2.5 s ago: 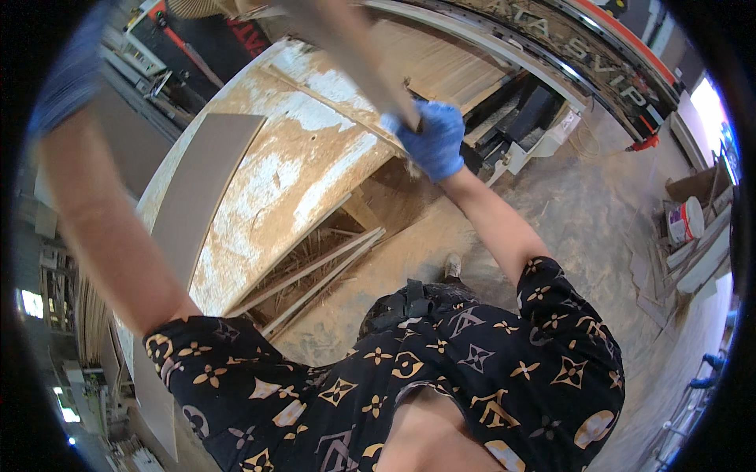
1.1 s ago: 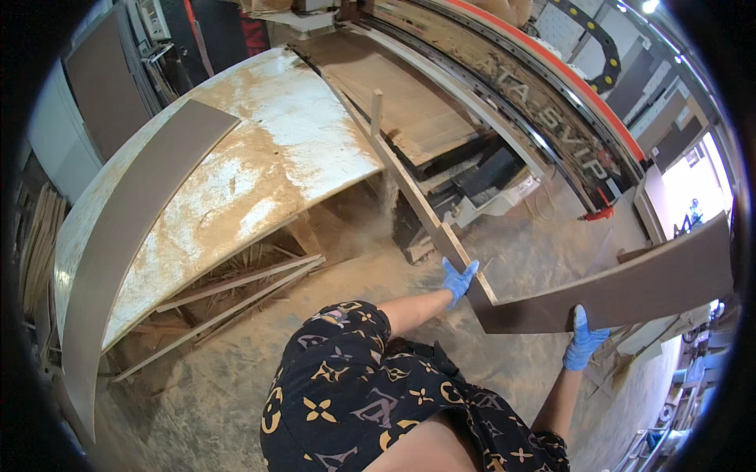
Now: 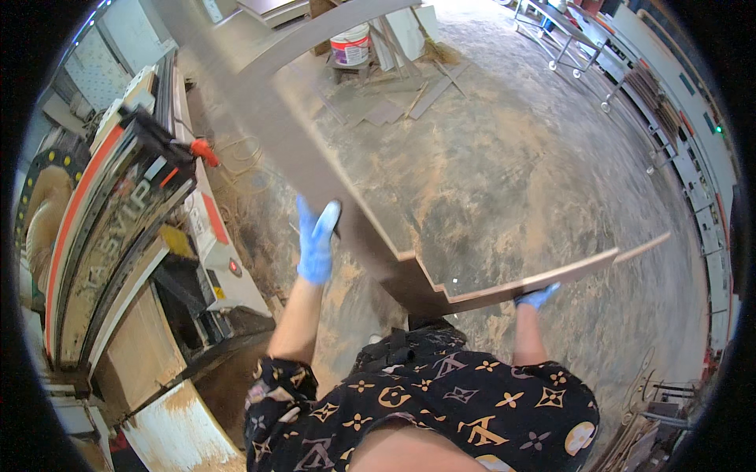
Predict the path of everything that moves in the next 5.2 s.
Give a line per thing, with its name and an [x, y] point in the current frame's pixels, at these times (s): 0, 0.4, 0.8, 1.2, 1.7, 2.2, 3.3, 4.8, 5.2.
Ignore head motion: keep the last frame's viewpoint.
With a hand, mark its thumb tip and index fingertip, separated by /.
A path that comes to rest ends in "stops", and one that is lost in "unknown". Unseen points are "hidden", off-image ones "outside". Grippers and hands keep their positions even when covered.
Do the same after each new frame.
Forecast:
L-shaped brown board offcut: [384, 265] [420, 149] [399, 116] stops
orange air blow gun with hose: [203, 151] [203, 151] [203, 151] [203, 151] [204, 158] [240, 46] outside [202, 1] [186, 11]
left hand: [334, 205]/[316, 179] [422, 87]/[392, 61] [309, 234]/[291, 236] [253, 202]/[230, 212] [219, 170]/[215, 172] [239, 96]/[235, 97] [248, 27]/[251, 29] outside outside
right hand: [559, 283]/[545, 271] [517, 204]/[500, 193] [412, 161]/[406, 168] [380, 173]/[377, 181] [402, 150]/[401, 157] [341, 83]/[340, 88] [247, 12]/[247, 13] [212, 13]/[213, 13] [192, 20]/[191, 20]

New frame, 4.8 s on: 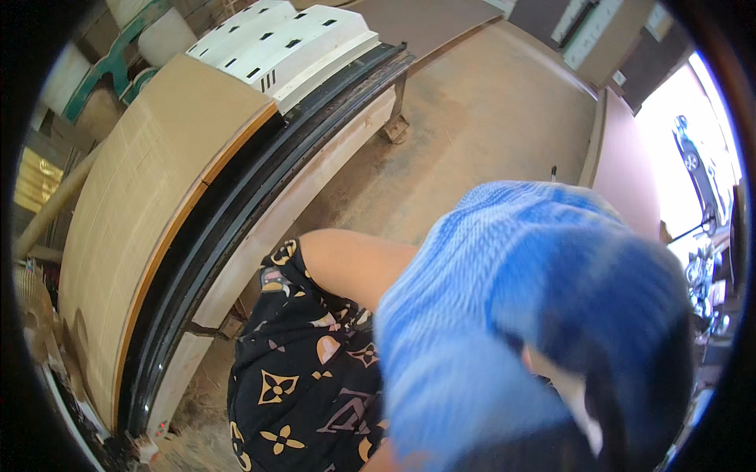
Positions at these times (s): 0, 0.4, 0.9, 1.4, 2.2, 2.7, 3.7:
orange air blow gun with hose: [554, 177] [492, 63] [399, 6] outside outside [324, 16] [357, 67]
left hand: [562, 408]/[591, 359] outside [332, 25]/[324, 26] [367, 205]/[365, 210] [386, 194]/[385, 202] [395, 191]/[397, 198] [393, 205]/[394, 212]
right hand: [497, 235]/[496, 239] [479, 103]/[483, 94] [409, 37]/[409, 39] [333, 11]/[338, 19] [301, 13]/[305, 22] [325, 44]/[332, 48] [368, 88]/[372, 85]

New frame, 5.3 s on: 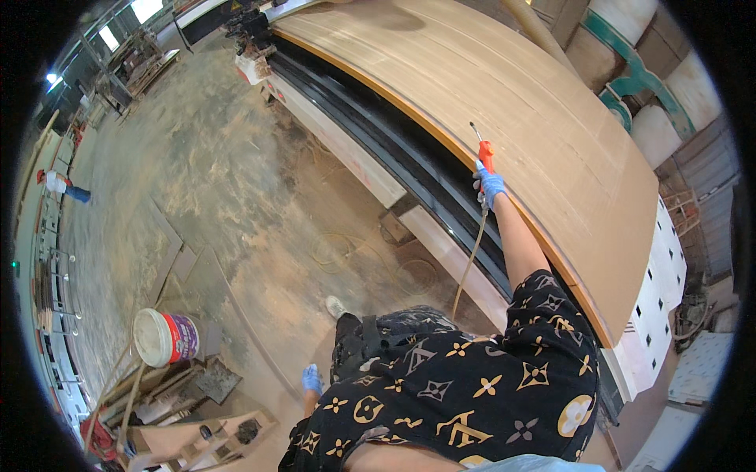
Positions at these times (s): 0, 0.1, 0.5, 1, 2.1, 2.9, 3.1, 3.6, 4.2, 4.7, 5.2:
orange air blow gun with hose: [486, 156] [458, 149] [429, 184] [352, 81] [386, 46] [291, 24] [283, 29] [247, 86] [238, 63] [236, 57] [235, 51]
left hand: [315, 364]/[314, 361] [308, 361]/[302, 356] [249, 292]/[250, 294] [254, 212]/[256, 215] [209, 164]/[211, 168] [219, 147]/[220, 150] [215, 156]/[216, 161] [191, 195]/[191, 194] [176, 143]/[177, 146] [183, 126]/[184, 129] [173, 113]/[175, 116]
right hand: [475, 161]/[474, 177] [448, 158]/[448, 174] [418, 192]/[421, 208] [346, 89]/[351, 100] [381, 44]/[375, 54] [287, 27]/[289, 35] [277, 35]/[280, 43] [242, 90]/[248, 93] [232, 68]/[236, 71] [235, 66]/[237, 70] [229, 55]/[229, 60]

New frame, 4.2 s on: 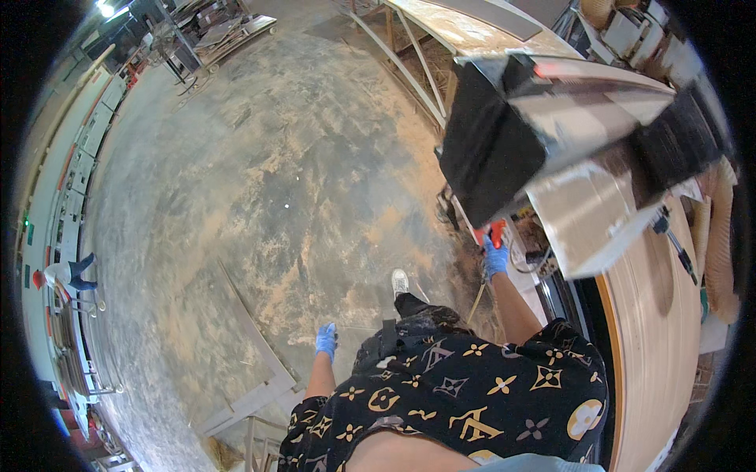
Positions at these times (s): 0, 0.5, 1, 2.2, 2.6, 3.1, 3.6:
orange air blow gun with hose: [496, 232] [495, 213] [493, 193] [544, 105] [550, 94] [570, 108] [599, 96]
left hand: [334, 325]/[335, 325] [339, 277]/[338, 276] [305, 213]/[305, 215] [356, 139]/[354, 144] [368, 115]/[366, 119] [403, 76]/[402, 78] [410, 93]/[408, 96]
right hand: [484, 237]/[485, 244] [481, 223]/[480, 232] [478, 191]/[473, 200] [539, 100]/[528, 107] [545, 90]/[535, 97] [567, 105]/[557, 110] [593, 93]/[587, 100]

